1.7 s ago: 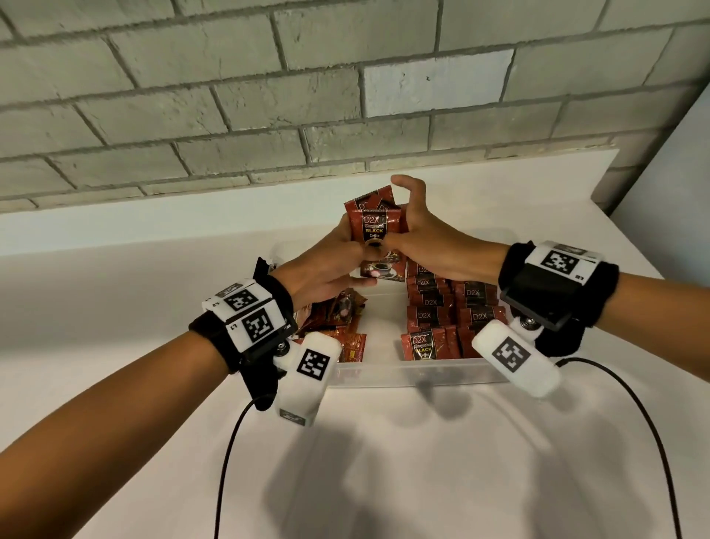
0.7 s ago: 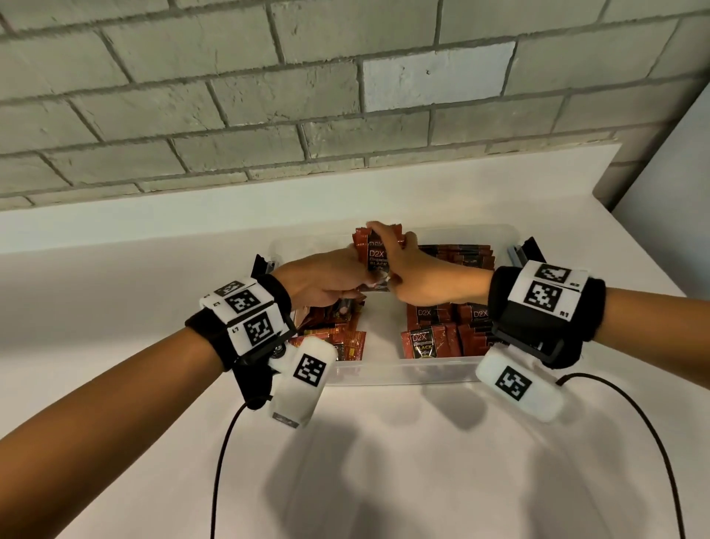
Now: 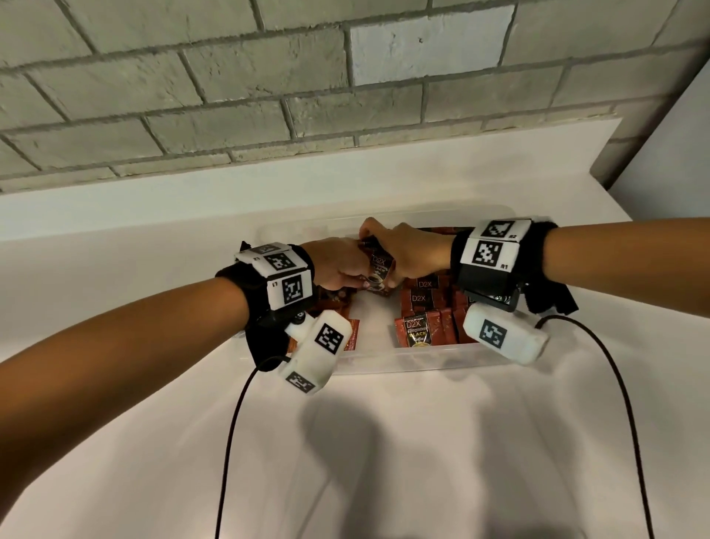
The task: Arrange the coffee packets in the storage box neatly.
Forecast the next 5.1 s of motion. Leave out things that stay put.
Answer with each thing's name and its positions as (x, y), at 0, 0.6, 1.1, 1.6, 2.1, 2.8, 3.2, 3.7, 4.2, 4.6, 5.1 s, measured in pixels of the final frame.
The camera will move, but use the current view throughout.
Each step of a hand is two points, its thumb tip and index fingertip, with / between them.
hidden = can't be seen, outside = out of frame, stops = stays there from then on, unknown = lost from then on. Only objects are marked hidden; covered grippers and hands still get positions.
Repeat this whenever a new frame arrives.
stack of red coffee packets: (377, 263) (369, 268) (372, 273) (373, 280) (374, 280) (369, 272) (369, 270) (367, 264) (371, 276) stops
red coffee packet: hidden hidden hidden hidden hidden (305, 285) (298, 272) (297, 252) (380, 226) (380, 244) (399, 261)
red coffee packet: hidden hidden hidden hidden hidden hidden hidden hidden (326, 248) (336, 258) (366, 262)
bunch of red coffee packets: (333, 300) (333, 300) (333, 300) (333, 300) (333, 300) (333, 300) (333, 300) (333, 300) (333, 300) (333, 300) (301, 306)
left hand: (371, 273)/(367, 277) (358, 292)/(355, 275) (365, 275)/(360, 275) (368, 266)/(369, 278) (308, 255)/(309, 258) (293, 297)/(297, 292) (284, 277)/(286, 270) (275, 250)/(269, 251) (315, 247)/(321, 244) (332, 242)/(350, 230) (339, 301)/(350, 287)
right hand: (387, 287)/(365, 239) (379, 291)/(369, 230) (383, 270)/(368, 232) (389, 292)/(372, 317) (378, 324)/(347, 283) (383, 258)/(345, 234) (383, 263)/(346, 231) (352, 272)/(354, 230) (410, 213)/(396, 220) (386, 227)/(370, 203) (386, 241)/(374, 241)

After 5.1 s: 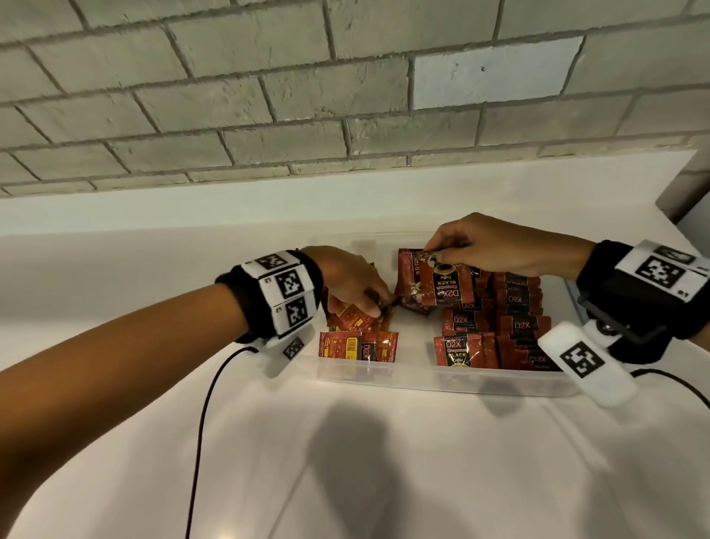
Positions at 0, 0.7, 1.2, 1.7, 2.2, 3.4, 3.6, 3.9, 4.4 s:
red coffee packet: (446, 280) (451, 282) (439, 269) (436, 290) (481, 319) hidden hidden hidden hidden
red coffee packet: (413, 278) (417, 279) (411, 263) (406, 285) (446, 321) hidden hidden hidden hidden
bunch of red coffee packets: (353, 315) (366, 303) (346, 279) (390, 305) (448, 344) (407, 318) (420, 322) (436, 328) (431, 321)
red coffee packet with yellow label: hidden hidden hidden hidden hidden (514, 499) (514, 499) (514, 499) (499, 494)
left hand: (383, 313)/(393, 301) (338, 301)/(339, 293) (340, 278)/(335, 231) (385, 303)/(369, 241) (456, 335)/(458, 286) (428, 310)/(416, 273) (437, 314)/(419, 274) (442, 315)/(431, 278) (433, 312)/(418, 273)
right hand: (435, 259)/(422, 258) (441, 262)/(428, 261) (425, 247)/(416, 258) (421, 259)/(419, 261) (470, 290)/(459, 259) (451, 283)/(461, 266) (452, 298)/(453, 283) (466, 301)/(463, 285) outside/(488, 494)

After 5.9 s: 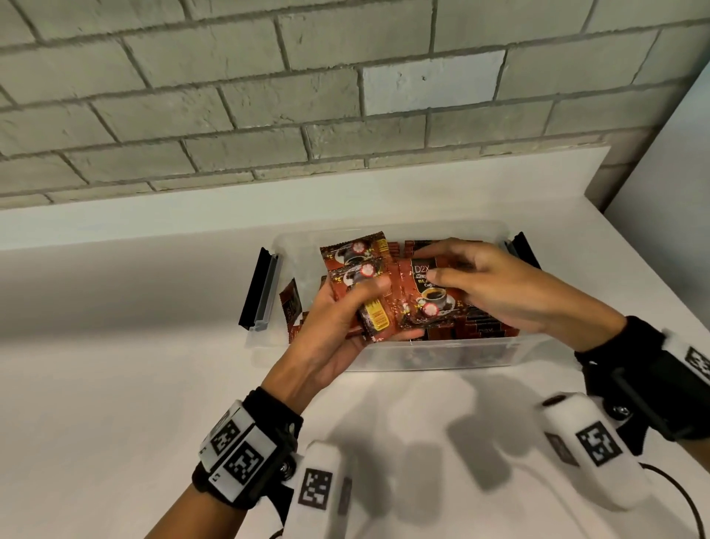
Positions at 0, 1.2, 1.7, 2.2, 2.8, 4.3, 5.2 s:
bunch of red coffee packets: (372, 286) (343, 256) (347, 250) (348, 258) (360, 258) (375, 263) (408, 283)
red coffee packet with yellow label: (430, 292) (465, 264) (400, 281) (420, 267) (416, 273) (417, 271) hidden
left hand: (391, 283)/(390, 264) (366, 264)/(344, 239) (365, 242)/(322, 221) (344, 244)/(326, 227) (355, 244)/(359, 235) (370, 259)/(375, 245) (387, 286)/(411, 268)
right hand: (426, 273)/(408, 256) (469, 248)/(462, 234) (401, 263)/(388, 251) (418, 255)/(403, 244) (410, 261)/(398, 256) (410, 262)/(394, 256) (405, 262)/(387, 251)

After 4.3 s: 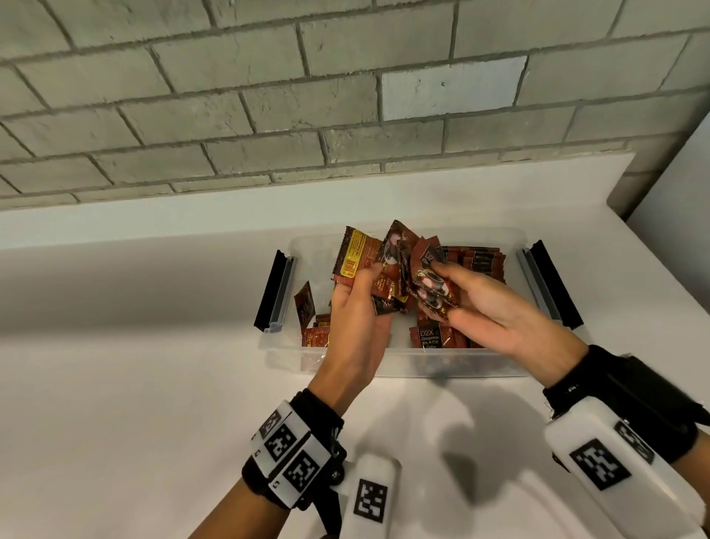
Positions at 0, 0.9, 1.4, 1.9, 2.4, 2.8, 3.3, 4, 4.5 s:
bunch of red coffee packets: (390, 269) (424, 290) (425, 294) (420, 292) (434, 298) (431, 299) (420, 267) (421, 254) (390, 225)
left hand: (385, 264)/(391, 251) (403, 292)/(427, 275) (388, 294)/(429, 272) (371, 293)/(407, 269) (382, 290)/(407, 276) (385, 303)/(421, 276) (358, 243)/(371, 239) (403, 269)/(408, 266) (405, 239)/(415, 226)
right hand: (425, 268)/(410, 262) (421, 269)/(403, 257) (431, 263)/(407, 249) (426, 282)/(410, 259) (443, 290)/(422, 256) (426, 279)/(413, 255) (442, 259)/(425, 233) (429, 245)/(431, 241) (389, 209)/(378, 197)

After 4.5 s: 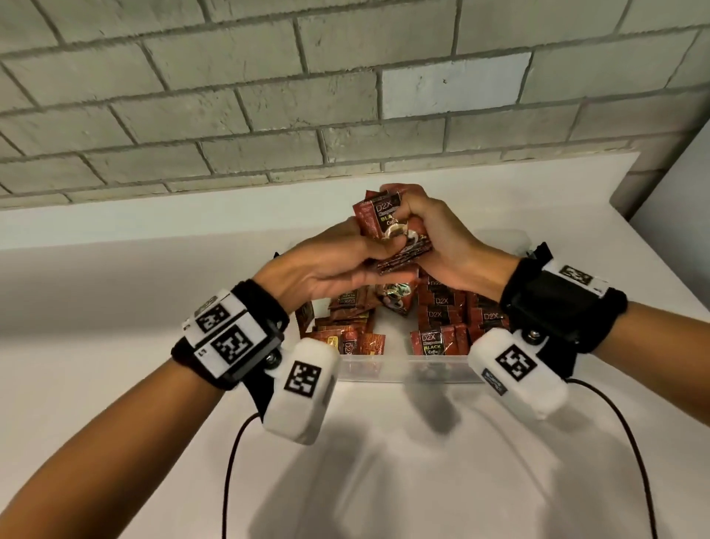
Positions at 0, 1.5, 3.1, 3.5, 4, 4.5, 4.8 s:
bunch of red coffee packets: (392, 228) (394, 295) (393, 314) (389, 327) stops
red coffee packet: (369, 345) (369, 345) (369, 345) (362, 342) (364, 314) (396, 306) (397, 299)
red coffee packet: hidden hidden hidden hidden hidden (348, 306) (336, 292)
left hand: (407, 243)/(417, 229) (389, 300)/(386, 310) (369, 329)/(372, 325) (362, 339)/(362, 332) (346, 328)/(352, 316) (340, 307)/(348, 303) (333, 271)/(346, 278)
right hand: (391, 212)/(378, 199) (395, 308)/(387, 261) (399, 307)/(401, 306) (383, 305)/(382, 304) (371, 315)/(365, 312) (396, 287)/(398, 298) (413, 293)/(388, 270)

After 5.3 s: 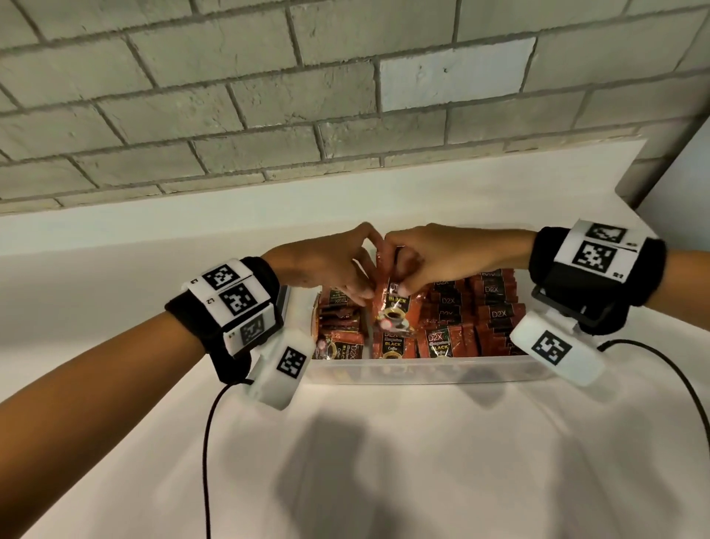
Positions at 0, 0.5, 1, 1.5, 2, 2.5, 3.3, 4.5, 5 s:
bunch of red coffee packets: (395, 340) (399, 317) (405, 310) (407, 305) (413, 284) (417, 288) (420, 287) (403, 308) (396, 320)
red coffee packet: (397, 303) (400, 343) (403, 344) (401, 343) hidden hidden hidden (391, 345) (399, 344)
row of red coffee packets: (447, 311) (447, 311) (454, 313) (451, 310) (458, 301) (465, 303) (460, 297) (454, 310) (454, 317)
left hand: (368, 299)/(384, 260) (368, 328)/(375, 326) (377, 332)/(391, 330) (375, 303)/(381, 296) (408, 352)/(443, 371) (407, 332)/(453, 357) (408, 348)/(456, 349) (382, 330)/(361, 320) (379, 335)/(377, 332)
right hand: (395, 293)/(386, 274) (392, 329)/(376, 314) (451, 331)/(451, 326) (459, 316)/(450, 299) (462, 275)/(444, 273) (448, 286)/(456, 288) (489, 298)/(504, 293) (455, 315)/(456, 300) (396, 330)/(392, 311)

